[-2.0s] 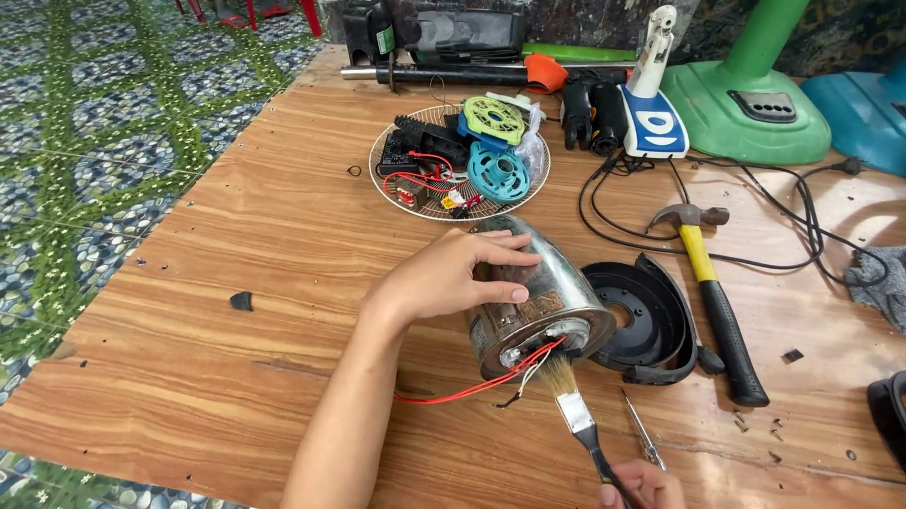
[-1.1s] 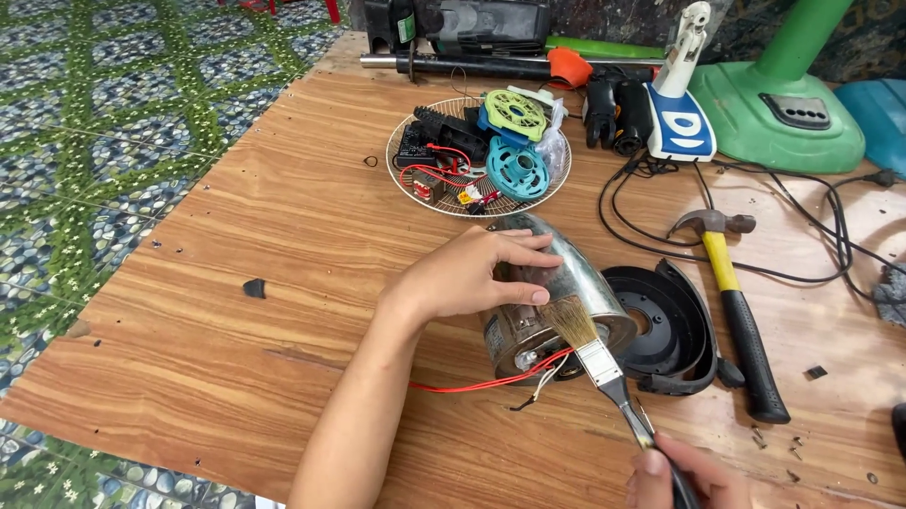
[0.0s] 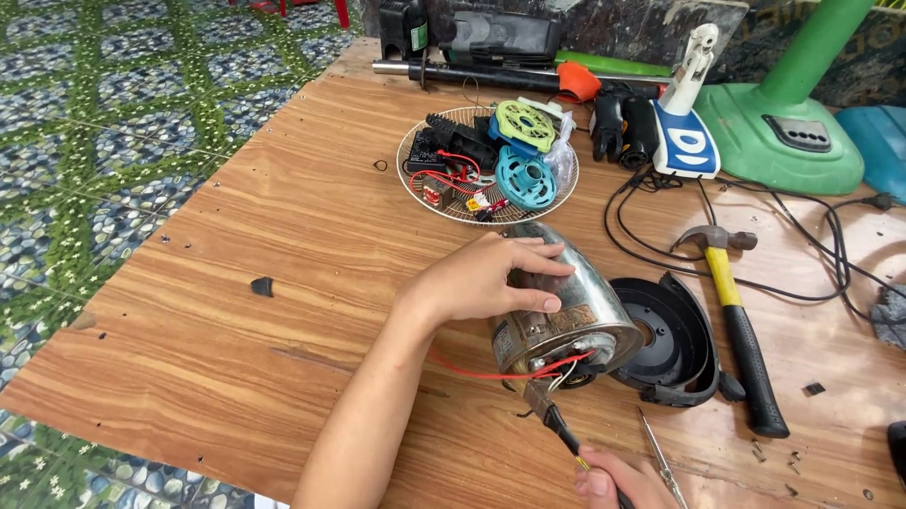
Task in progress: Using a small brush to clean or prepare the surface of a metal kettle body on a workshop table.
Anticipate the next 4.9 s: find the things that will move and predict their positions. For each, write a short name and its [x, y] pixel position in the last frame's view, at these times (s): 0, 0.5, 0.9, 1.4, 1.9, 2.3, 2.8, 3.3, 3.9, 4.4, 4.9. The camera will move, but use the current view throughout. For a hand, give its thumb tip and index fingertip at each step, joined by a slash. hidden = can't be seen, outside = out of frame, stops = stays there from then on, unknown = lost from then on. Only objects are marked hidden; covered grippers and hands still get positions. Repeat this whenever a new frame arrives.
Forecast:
small paintbrush with black handle: [558, 426] [559, 424] [549, 426] [542, 435] [560, 422] [559, 424] [538, 436] [534, 436] [540, 439] [594, 434] [511, 465]
right hand: [607, 474]/[597, 455] [601, 478]/[587, 456] [588, 468]/[574, 455] [581, 482]/[568, 470] [583, 490]/[572, 471] [574, 495]/[567, 470] [569, 497]/[555, 474] [567, 495]/[555, 472] [575, 498]/[557, 473] [607, 478]/[596, 462] outside/[526, 494]

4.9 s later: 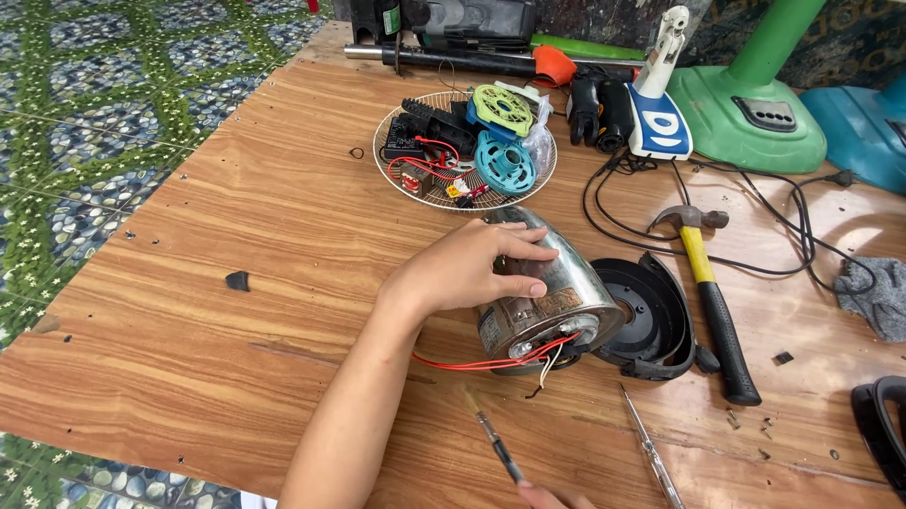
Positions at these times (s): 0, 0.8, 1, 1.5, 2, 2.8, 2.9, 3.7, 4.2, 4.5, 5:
small paintbrush with black handle: [500, 448] [540, 421] [542, 425] [539, 414] [525, 454] [646, 388] [651, 400] [636, 384] [636, 379] [627, 382] [626, 384]
right hand: [523, 508]/[515, 475] [553, 467]/[545, 442] [551, 467]/[539, 444] [562, 485]/[550, 454] [574, 480]/[567, 452] [682, 461]/[678, 434] [682, 468]/[677, 440] [661, 438]/[652, 408] [661, 443]/[654, 414] [654, 453]/[646, 417] [651, 453]/[644, 423]

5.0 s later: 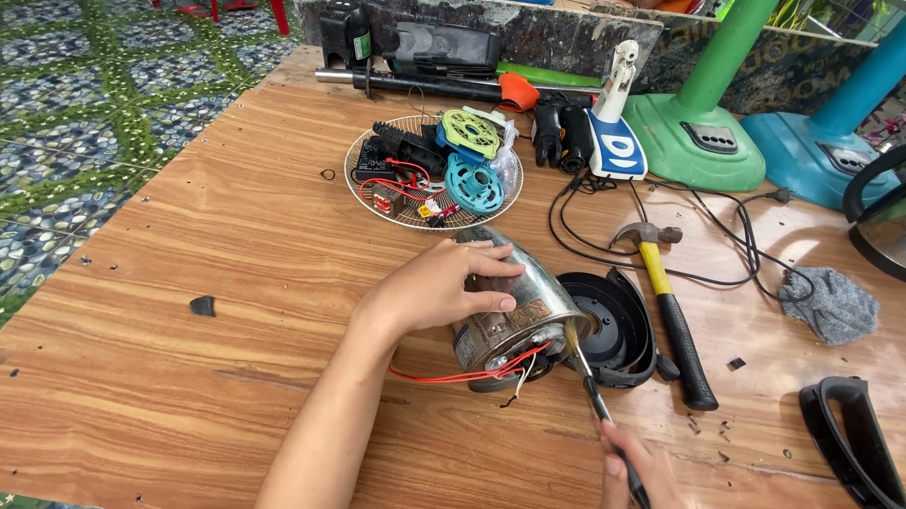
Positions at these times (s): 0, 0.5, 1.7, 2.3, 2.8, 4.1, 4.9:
small paintbrush with black handle: [593, 390] [589, 399] [583, 412] [589, 408] [575, 418] [550, 396] [575, 395]
right hand: [619, 455]/[611, 427] [612, 448]/[602, 424] [605, 447]/[595, 423] [610, 446]/[601, 425] [615, 446]/[604, 425] [547, 479]/[545, 443] [582, 464]/[568, 454]

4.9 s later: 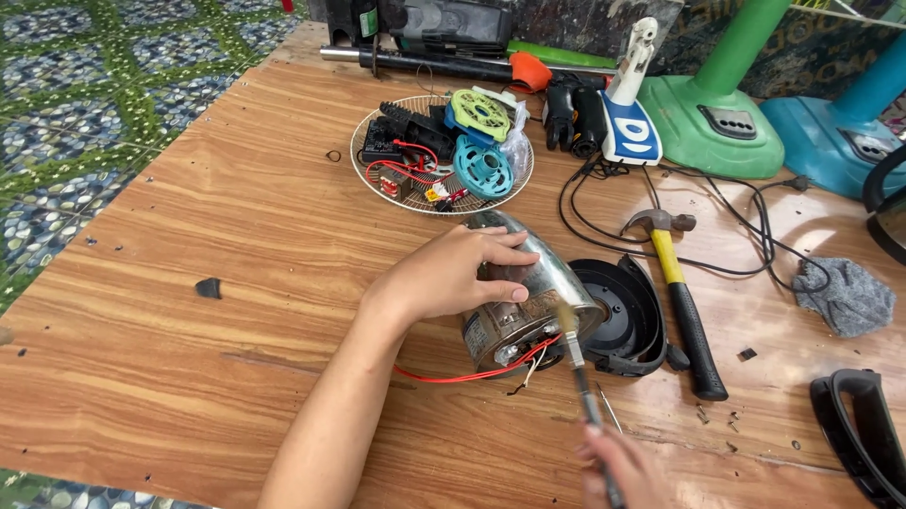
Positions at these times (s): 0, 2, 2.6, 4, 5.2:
small paintbrush with black handle: [583, 385] [533, 404] [560, 459] [567, 465] [607, 385]
right hand: [589, 454]/[574, 443] [533, 468]/[535, 453] [564, 498]/[562, 466] [600, 497]/[593, 488] [628, 410]/[620, 396]

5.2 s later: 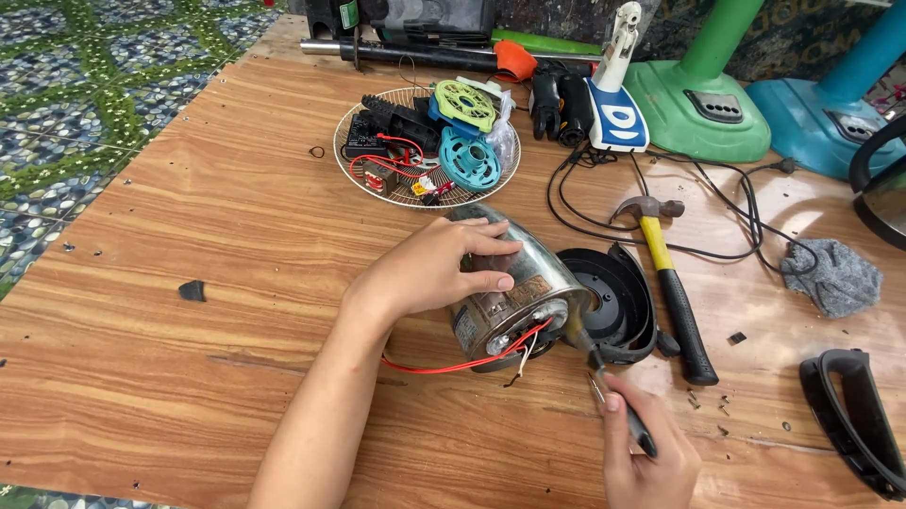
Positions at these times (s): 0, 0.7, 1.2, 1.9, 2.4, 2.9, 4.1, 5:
small paintbrush with black handle: [600, 372] [599, 374] [609, 376] [585, 382] [579, 390] [591, 414] [648, 355] [647, 347]
right hand: [621, 396]/[613, 383] [617, 416]/[609, 393] [617, 421]/[607, 399] [600, 440]/[596, 435] [609, 461]/[605, 420] [618, 464]/[606, 430] [674, 375]/[674, 355] [683, 344]/[665, 339]

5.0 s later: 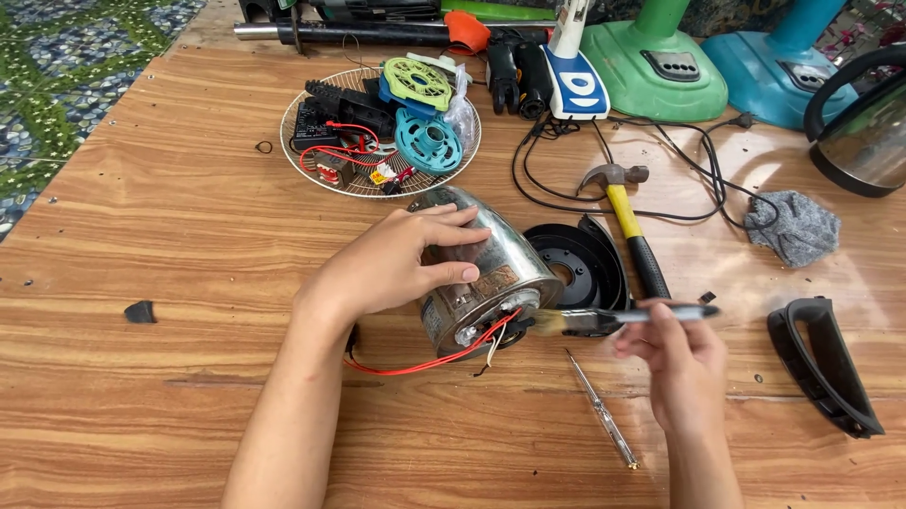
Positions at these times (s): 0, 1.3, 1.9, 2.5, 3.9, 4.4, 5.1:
small paintbrush with black handle: [617, 320] [512, 402] [559, 435] [555, 386] [570, 357] [598, 336] [577, 325]
left hand: [476, 277]/[492, 237] [476, 273]/[490, 234] [476, 272]/[490, 232] [479, 277]/[493, 236] [480, 277]/[493, 234] [478, 275]/[492, 235] [484, 304]/[517, 294]
right hand: [651, 313]/[634, 309] [530, 451]/[516, 426] [593, 479]/[582, 462] [594, 448]/[581, 419] [617, 395]/[597, 372] [621, 380]/[613, 353] [602, 373]/[596, 339]

